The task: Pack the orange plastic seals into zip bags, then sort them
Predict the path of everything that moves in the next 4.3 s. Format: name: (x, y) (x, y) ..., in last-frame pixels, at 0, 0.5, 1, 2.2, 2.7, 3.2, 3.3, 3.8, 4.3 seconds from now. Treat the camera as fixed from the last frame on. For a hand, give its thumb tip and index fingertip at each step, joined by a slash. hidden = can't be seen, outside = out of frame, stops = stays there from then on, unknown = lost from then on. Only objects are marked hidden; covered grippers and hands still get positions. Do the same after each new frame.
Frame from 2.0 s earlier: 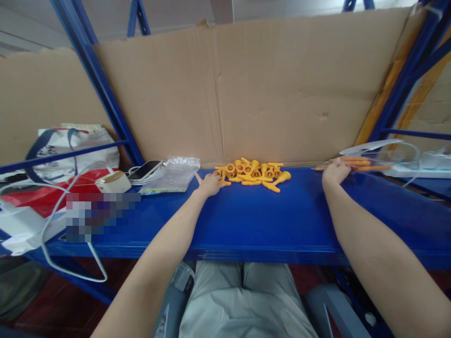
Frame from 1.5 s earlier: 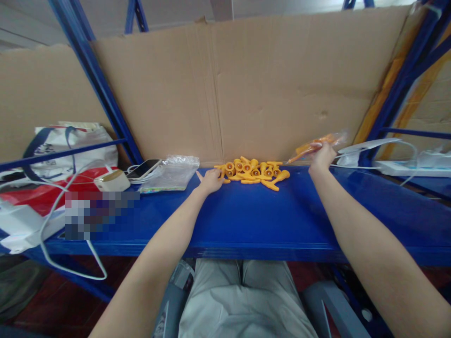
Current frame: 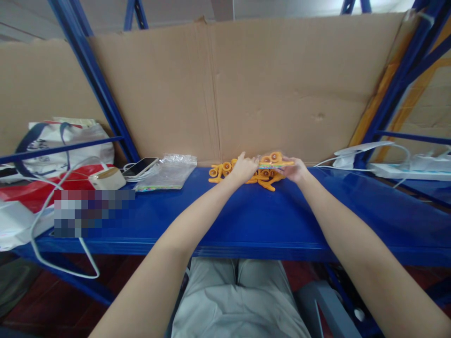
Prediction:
left hand: (251, 165)/(258, 161) (250, 162)/(252, 163) (250, 159)/(253, 161) (261, 162)/(259, 159) (253, 160)/(256, 160) (261, 165)/(261, 162) (261, 166)/(261, 165) (255, 165)/(260, 167) (256, 163)/(259, 161)
right hand: (281, 159)/(279, 156) (283, 156)/(280, 152) (276, 149)/(280, 155) (283, 152)/(287, 156) (274, 153)/(283, 156) (277, 159)/(282, 160) (275, 159)/(282, 161) (267, 169)/(275, 168) (275, 154)/(274, 158)

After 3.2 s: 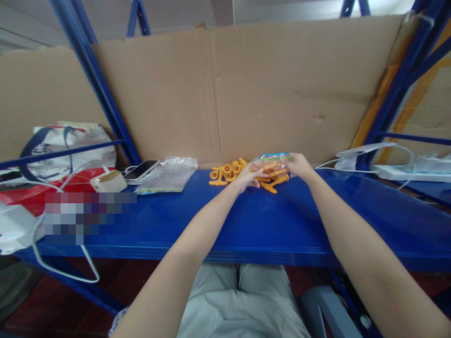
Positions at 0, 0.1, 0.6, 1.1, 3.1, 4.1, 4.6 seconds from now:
clear zip bag with colorful header: (271, 166) (270, 167) (270, 166) (267, 162) (217, 150) (220, 160) (219, 158)
left hand: (262, 167)/(261, 165) (261, 168)/(262, 167) (256, 167)/(261, 169) (257, 166)/(260, 163) (218, 165)/(220, 147) (216, 170)/(218, 156) (216, 170)/(218, 156)
right hand: (278, 161)/(283, 162) (275, 161)/(283, 163) (268, 171)/(276, 170) (276, 156)/(275, 160) unknown

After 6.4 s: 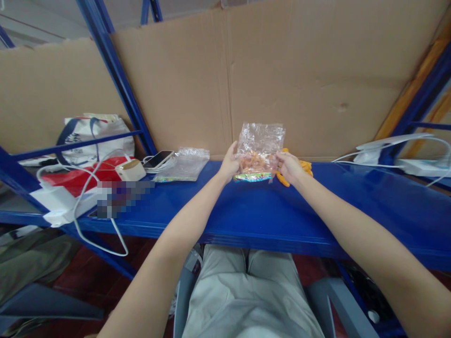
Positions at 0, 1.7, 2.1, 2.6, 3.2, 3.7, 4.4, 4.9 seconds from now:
clear zip bag with colorful header: (259, 152) (255, 172) (267, 153) (265, 155) (257, 153) (257, 155) (250, 148) (253, 147)
left hand: (246, 153)/(237, 141) (235, 151)/(235, 158) (228, 140)/(240, 154) (259, 165)/(260, 168) (237, 156)/(234, 163) (235, 154)/(233, 161) (222, 151)/(223, 158) (225, 150)/(225, 157)
right hand: (271, 152)/(277, 155) (269, 155)/(280, 157) (283, 148)/(293, 153) (281, 149)/(286, 157) (280, 152)/(284, 158) (284, 148)/(286, 157) (272, 154)/(274, 161) (276, 157)/(275, 162)

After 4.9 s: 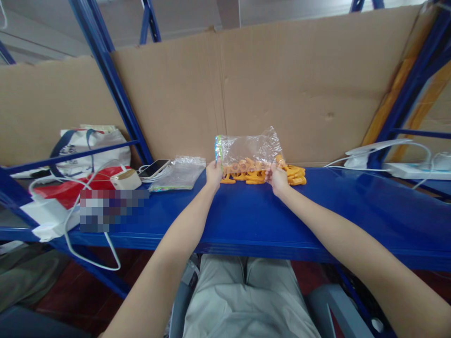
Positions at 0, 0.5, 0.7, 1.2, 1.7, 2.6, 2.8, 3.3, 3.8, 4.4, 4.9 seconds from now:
clear zip bag with colorful header: (247, 154) (250, 157) (248, 159) (251, 155) (246, 156) (255, 171) (259, 179) (259, 171) (257, 186) (256, 188) (276, 172)
left hand: (220, 158)/(220, 165) (233, 163)/(225, 166) (228, 162)/(222, 166) (228, 165)/(226, 166) (223, 165)/(221, 166) (228, 156)/(226, 164) (247, 170)/(243, 178) (240, 162)/(238, 172) (238, 161)/(236, 168) (224, 161)/(227, 165) (269, 196)/(272, 169)
right hand: (270, 164)/(269, 169) (260, 168)/(257, 172) (265, 166)/(259, 169) (274, 163)/(268, 162) (265, 166)/(263, 169) (280, 159)/(287, 163) (279, 159)/(284, 162) (283, 153)/(282, 161) (271, 155)/(272, 163) (268, 157)/(267, 157) (295, 150)/(294, 149)

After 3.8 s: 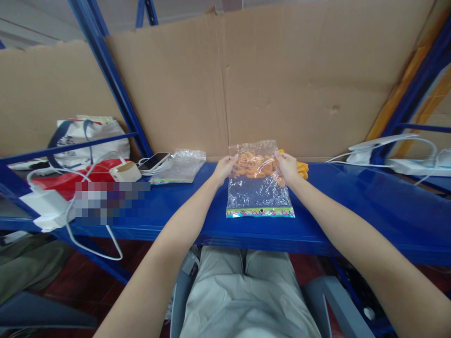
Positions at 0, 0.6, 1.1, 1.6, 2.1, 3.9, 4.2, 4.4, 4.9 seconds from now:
clear zip bag with colorful header: (258, 180) (257, 182) (277, 166) (263, 139) (184, 149) (175, 163) (175, 163) (176, 163) (178, 165)
left hand: (239, 155)/(236, 162) (224, 155)/(228, 159) (269, 190)/(274, 164) (245, 166)/(265, 160) (179, 168)/(194, 163) (198, 177)/(198, 171) (198, 176)/(200, 171) (199, 171)/(201, 165) (229, 165)/(238, 151)
right hand: (272, 150)/(273, 157) (269, 151)/(268, 151) (297, 144)/(296, 144) (294, 143)/(292, 141) (273, 170)/(269, 159) (275, 171)/(268, 161) (275, 172)/(268, 163) (277, 171)/(271, 164) (282, 155)/(284, 150)

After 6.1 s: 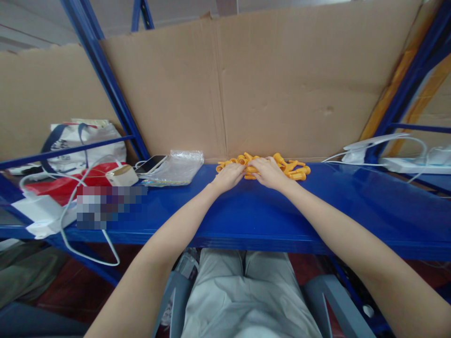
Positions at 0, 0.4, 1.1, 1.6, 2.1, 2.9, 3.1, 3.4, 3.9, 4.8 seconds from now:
small orange plastic seal: hidden hidden hidden hidden hidden hidden hidden (226, 170) (212, 166) (210, 167)
left hand: (244, 173)/(246, 172) (244, 173)/(246, 172) (243, 173)/(244, 175) (242, 171)/(243, 173) (242, 174)/(243, 176) (242, 175)/(242, 178) (241, 173)/(240, 177) (228, 168)/(231, 169) (208, 172)/(217, 171) (208, 180)/(212, 178)
right hand: (252, 172)/(247, 167) (252, 171)/(247, 167) (250, 172)/(246, 169) (250, 170)/(247, 167) (250, 170)/(244, 166) (252, 173)/(245, 169) (254, 171)/(249, 166) (260, 174)/(258, 169) stops

